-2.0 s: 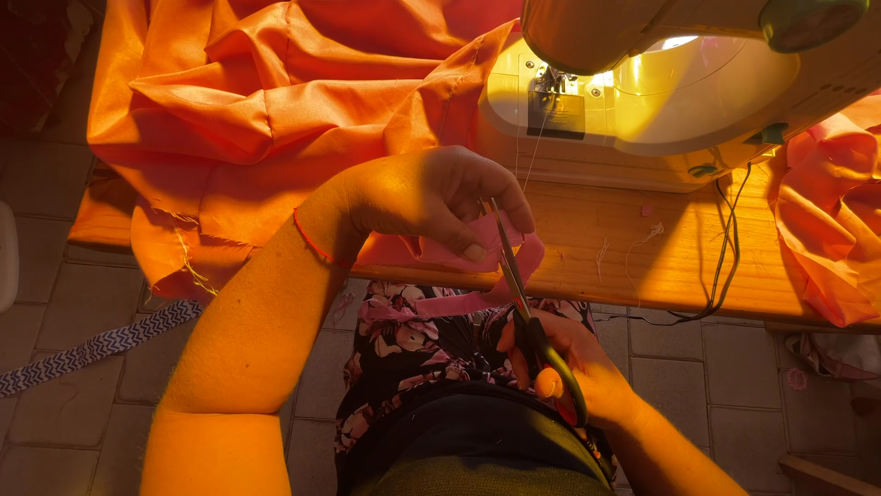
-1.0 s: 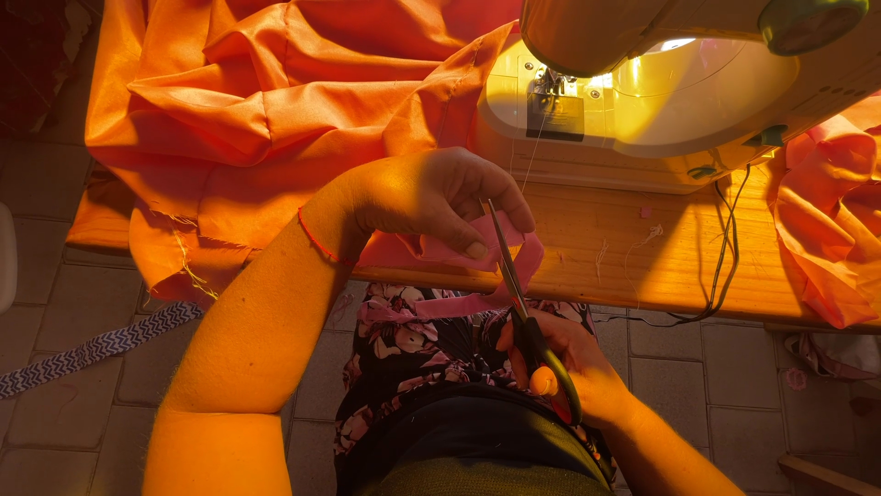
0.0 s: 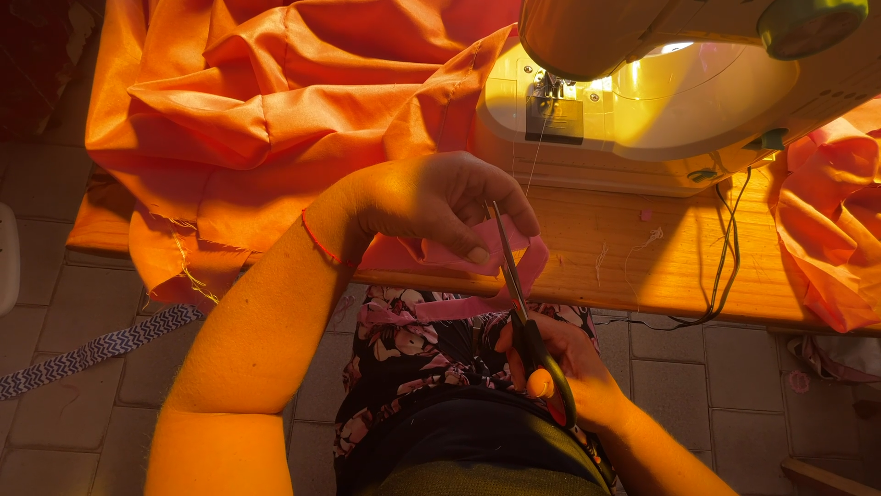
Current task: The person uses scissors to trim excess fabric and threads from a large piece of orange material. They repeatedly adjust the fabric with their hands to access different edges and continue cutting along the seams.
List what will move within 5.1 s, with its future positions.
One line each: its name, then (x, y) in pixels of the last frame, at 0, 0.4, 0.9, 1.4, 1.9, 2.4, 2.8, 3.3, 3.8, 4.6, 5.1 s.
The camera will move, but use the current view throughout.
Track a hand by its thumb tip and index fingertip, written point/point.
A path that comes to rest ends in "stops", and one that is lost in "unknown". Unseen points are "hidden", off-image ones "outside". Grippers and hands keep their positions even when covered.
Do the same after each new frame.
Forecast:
scissors with green and red handles: (527, 327) (525, 326) (527, 328) (528, 329) (527, 325) (559, 331) (845, 234) (812, 210) (847, 219) (807, 201) (857, 167)
large piece of orange satin fabric: (279, 130) (278, 129) (279, 130) (279, 128) (278, 127) (281, 126) (285, 129) (292, 125) (298, 122) (289, 130) (292, 127)
narrow pink fabric strip: (465, 307) (467, 307) (468, 308) (469, 307) (469, 308) (474, 307) (492, 313) (492, 313) (486, 319) hidden hidden
left hand: (492, 264)/(529, 239) (491, 268)/(530, 241) (494, 268)/(531, 245) (495, 270)/(535, 246) (493, 272)/(536, 246) (493, 266)/(546, 231) (429, 203)/(483, 184) (448, 206)/(460, 221) (531, 261)/(514, 275) (461, 16)/(483, 42) (497, 222)/(485, 185)
right hand: (537, 381)/(502, 353) (533, 378)/(503, 357) (534, 384)/(500, 352) (525, 382)/(500, 353) (534, 378)/(502, 353) (559, 387)/(525, 353) (798, 259)/(820, 252) (801, 231)/(830, 213) (517, 276)/(521, 276) (802, 197)/(821, 192) (816, 155)/(845, 165)

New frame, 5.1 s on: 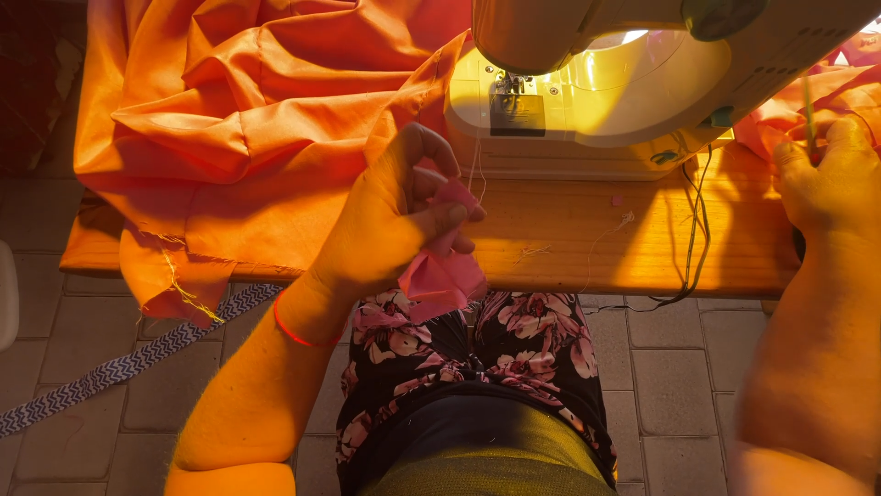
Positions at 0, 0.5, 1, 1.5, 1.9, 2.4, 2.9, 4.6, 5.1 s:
scissors with green and red handles: (809, 138) (853, 175) (674, 249) (650, 249) (777, 189) (847, 173) stops
large piece of orange satin fabric: (262, 135) (270, 138) (279, 133) (276, 130) (277, 128) (312, 139) (309, 138) (317, 87) (351, 168)
left hand: (462, 211)/(448, 177) (507, 245)/(533, 224) (522, 249)/(543, 188) (531, 251)/(552, 186) (509, 213)/(497, 121) (629, 109)/(654, 96) (502, 42)/(500, 50) (417, 184)/(429, 157) (520, 331)/(531, 326)
right hand: (772, 129)/(801, 137) (847, 141)/(844, 143) (591, 235)/(602, 228) (565, 231)/(577, 232) (721, 174)/(730, 169) (629, 227)/(638, 142) (508, 262)/(510, 202) (854, 122)/(839, 117) (486, 237)/(481, 193)

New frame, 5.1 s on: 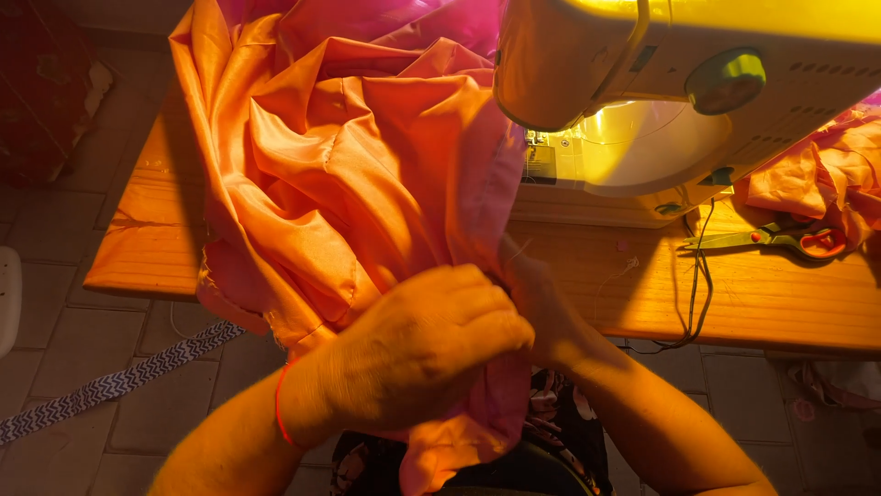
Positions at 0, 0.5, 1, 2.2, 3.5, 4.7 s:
large piece of orange satin fabric: (358, 207) (339, 216) (333, 199) (343, 182) (351, 216) (356, 208)
left hand: (509, 367)/(519, 362) (364, 131)/(368, 122) (496, 117)/(502, 121) (480, 285)/(478, 287) (344, 126)/(330, 101) (429, 237)/(425, 253)
right hand: (481, 275)/(477, 234) (467, 311)/(476, 322) (453, 317)/(472, 324) (492, 324)/(483, 274) (439, 377)/(442, 319) (481, 221)/(477, 234)

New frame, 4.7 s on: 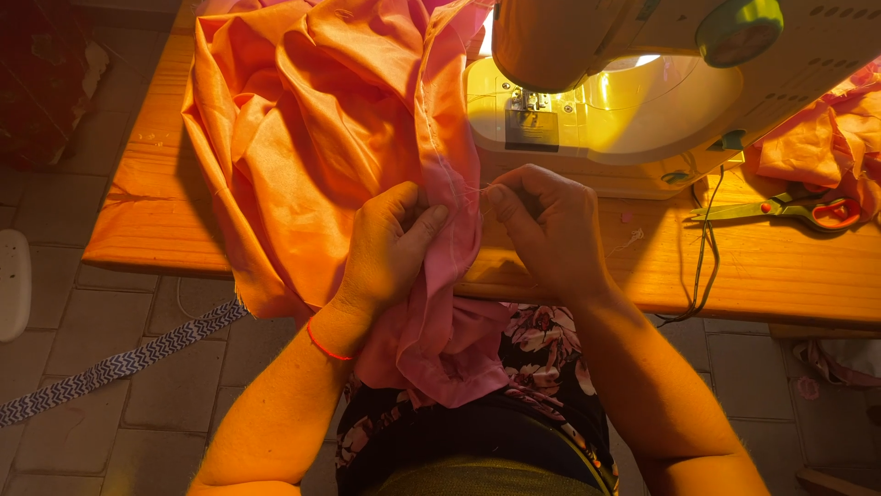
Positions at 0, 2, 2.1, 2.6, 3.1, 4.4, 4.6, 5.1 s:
scissors with green and red handles: (780, 208) (774, 234) (638, 243) (539, 227) (512, 210) (532, 242) (493, 239) (696, 236)
large piece of orange satin fabric: (361, 172) (325, 160) (322, 159) (315, 164) (320, 162) (346, 174) (339, 179) (339, 192)
left hand: (437, 205)/(432, 221) (412, 205)/(414, 208) (417, 209)/(419, 214) (433, 218)/(434, 218) (437, 231)/(441, 225) (358, 177)/(359, 211) (433, 214)/(389, 246) (284, 158)/(289, 179)
right hand: (491, 186)/(486, 201) (795, 217)/(752, 202) (623, 236)/(607, 217) (480, 227)/(510, 226) (453, 210)/(483, 208) (482, 247)/(471, 204) (445, 237)/(464, 246) (637, 206)/(626, 204)

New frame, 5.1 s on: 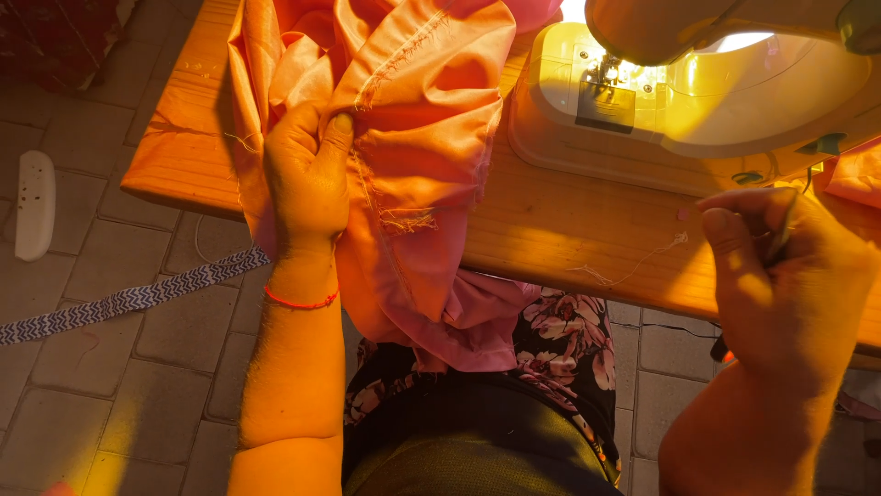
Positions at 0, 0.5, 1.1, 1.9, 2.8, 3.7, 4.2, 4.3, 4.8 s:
scissors with green and red handles: (771, 255) (617, 258) (573, 247) (598, 234) (575, 220) (569, 237) (561, 230) (573, 228) (612, 233)
large piece of orange satin fabric: (392, 158) (375, 144) (371, 143) (363, 145) (368, 146) (371, 139) (368, 139) (369, 133) (372, 142)
left hand: (343, 116)/(346, 138) (490, 177)/(473, 181) (444, 173)/(440, 187) (473, 234)/(461, 183) (516, 207)/(515, 206) (457, 182)/(462, 182) (459, 187)/(463, 192) (418, 189)/(446, 169) (438, 193)/(467, 169)
right hand: (721, 216)/(709, 212) (576, 239)/(572, 241) (503, 231)/(540, 233) (528, 223)/(567, 213) (526, 207)/(522, 206) (508, 220)/(534, 231) (508, 206)/(539, 222) (527, 204)/(550, 218) (540, 208)/(561, 211)

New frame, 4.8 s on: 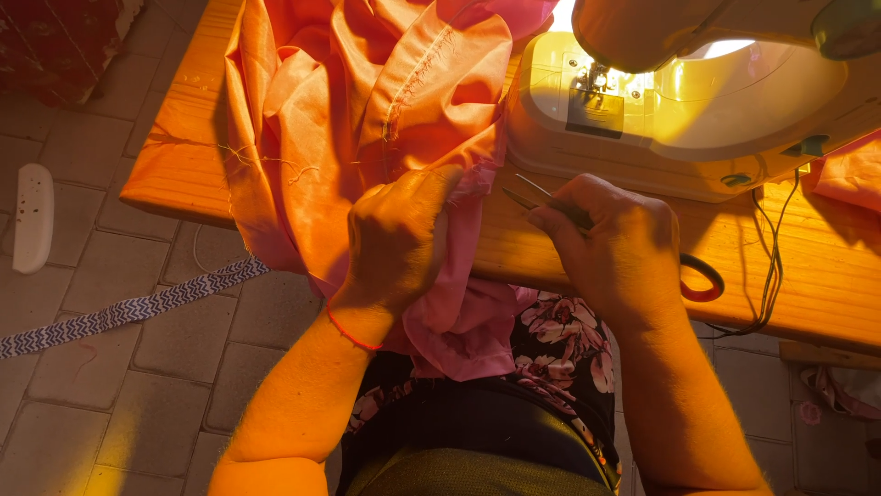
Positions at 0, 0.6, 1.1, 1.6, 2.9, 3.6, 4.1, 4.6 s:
scissors with green and red handles: (603, 234) (588, 246) (565, 256) (560, 261) (561, 272) (529, 268) (541, 267) (545, 285)
large piece of orange satin fabric: (366, 149) (368, 148) (364, 150) (367, 158) (370, 177) (362, 185) stops
left hand: (431, 198)/(459, 174) (468, 198)/(457, 212) (454, 200)/(450, 201) (458, 243)/(450, 232) (415, 257)/(416, 272) (419, 268)/(418, 284) (348, 283)/(359, 252) (395, 262)/(352, 207)
right hand: (532, 211)/(552, 213) (520, 230)/(551, 238) (503, 243)/(539, 250) (477, 255)/(514, 247) (490, 256)/(520, 275) (445, 262)/(486, 273) (472, 263)/(489, 253) (489, 280)/(496, 247)

